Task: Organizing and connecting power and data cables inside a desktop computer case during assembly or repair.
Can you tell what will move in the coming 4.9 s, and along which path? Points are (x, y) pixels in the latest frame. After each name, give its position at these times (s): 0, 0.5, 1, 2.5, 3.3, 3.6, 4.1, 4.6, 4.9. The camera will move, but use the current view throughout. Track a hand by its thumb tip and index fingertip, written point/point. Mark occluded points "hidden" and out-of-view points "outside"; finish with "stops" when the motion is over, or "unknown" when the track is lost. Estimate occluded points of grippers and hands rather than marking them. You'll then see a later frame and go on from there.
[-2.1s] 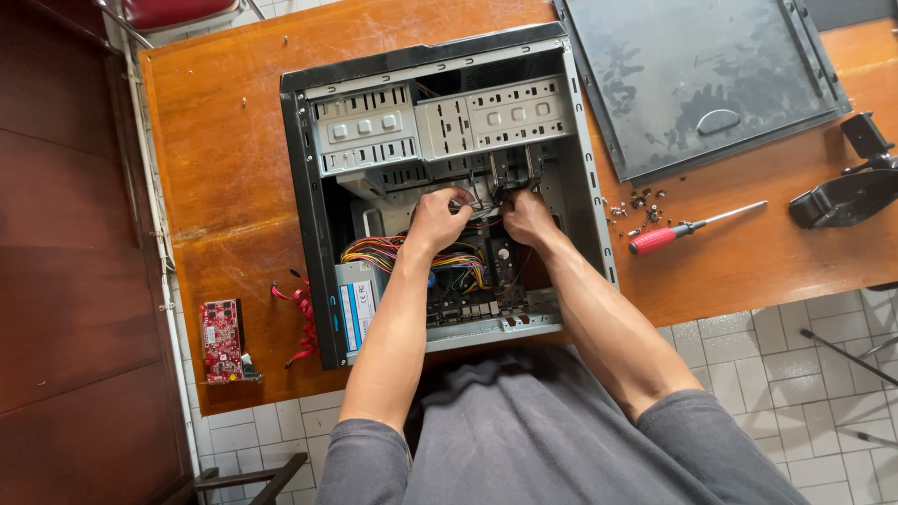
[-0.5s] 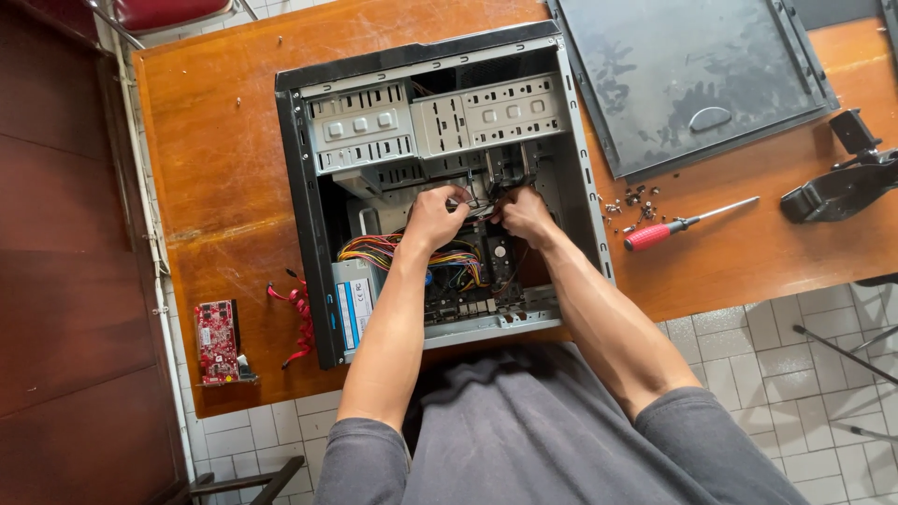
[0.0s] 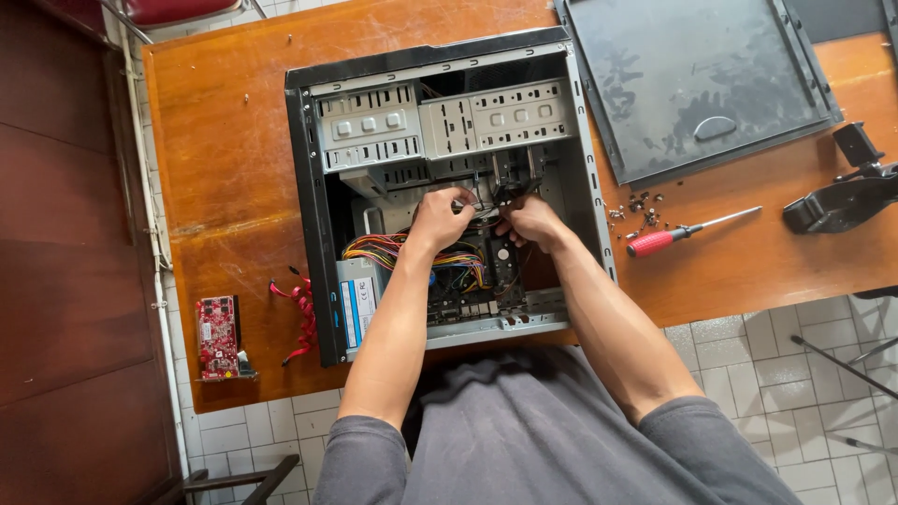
power cable bundle with black connectors: (487, 215) (486, 214) (486, 214) (486, 213) (482, 207) (491, 206) (508, 205) (510, 222) (515, 229)
left hand: (471, 208)/(475, 204) (471, 209)/(475, 204) (471, 209)/(474, 204) (474, 209)/(476, 205) (478, 212)/(487, 205) (493, 207)/(492, 194) (493, 215)/(488, 192) (498, 229)/(501, 218) (497, 226)/(500, 221)
right hand: (504, 212)/(498, 222) (501, 212)/(498, 217) (506, 207)/(500, 217) (500, 207)/(493, 216) (491, 209)/(490, 196) (496, 190)/(494, 186) (544, 167)/(531, 170) (550, 193)/(546, 194) (547, 219)/(552, 224)

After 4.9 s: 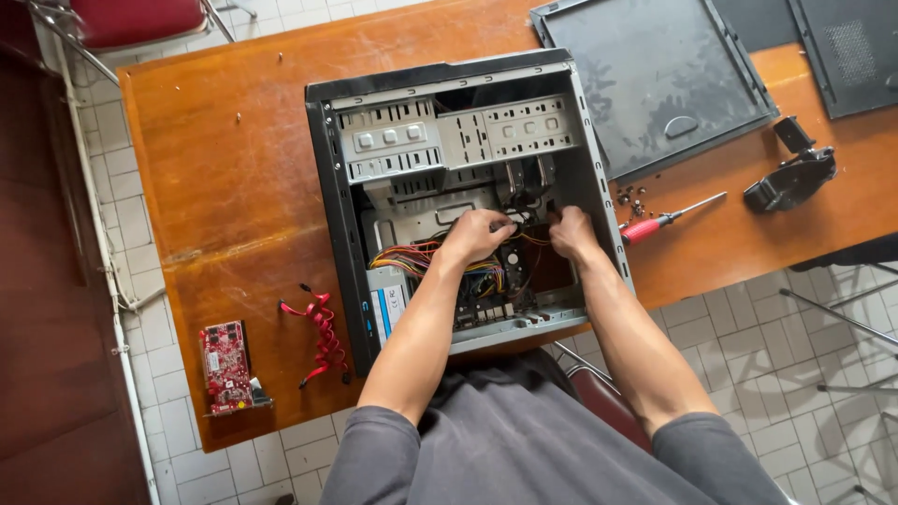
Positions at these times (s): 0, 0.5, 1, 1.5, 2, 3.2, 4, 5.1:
right hand: (549, 218)/(552, 223) (544, 209)/(544, 210) (546, 218)/(545, 219) (547, 215)/(545, 217) (544, 212)/(544, 216) (537, 205)/(541, 213) (540, 217)/(545, 224) (541, 215)/(545, 222)

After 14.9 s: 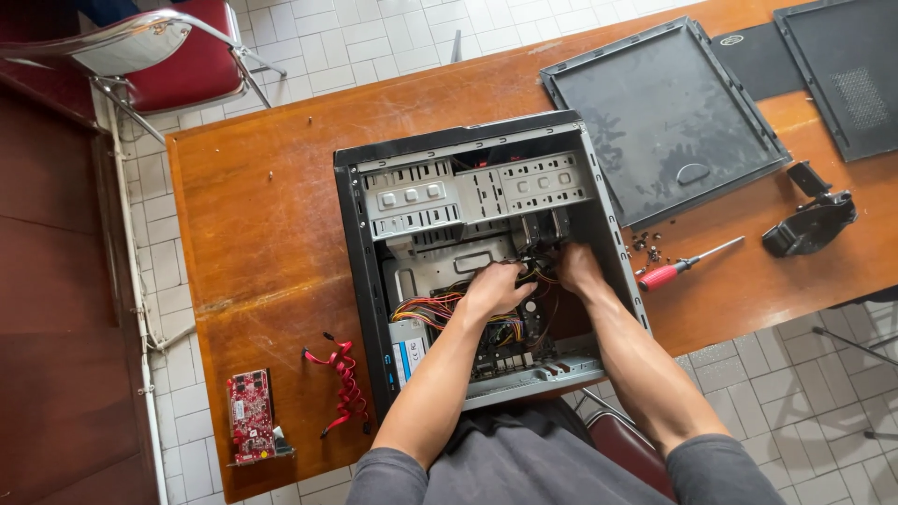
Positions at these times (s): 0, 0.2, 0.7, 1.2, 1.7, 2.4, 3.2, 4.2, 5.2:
power cable bundle with black connectors: (537, 271) (536, 271) (536, 273) (536, 273) (536, 274) (536, 270) (538, 269) (520, 274) (520, 274)
coiled red SATA cable: (348, 379) (348, 379) (348, 379) (348, 379) (348, 379) (348, 379) (348, 379) (255, 395) (544, 301)
left hand: (532, 288)/(522, 275) (530, 287)/(521, 275) (530, 288)/(521, 276) (530, 290)/(521, 277) (531, 292)/(523, 278) (518, 276)/(518, 275) (511, 291)/(508, 280) (225, 369)/(245, 376) (542, 320)/(532, 308)
right hand: (555, 262)/(560, 265) (555, 261)/(559, 262) (557, 263)/(559, 263) (556, 260)/(561, 262) (555, 257)/(560, 258) (554, 256)/(561, 259) (549, 261)/(554, 259) (560, 270)/(572, 288) (545, 258)/(546, 268)

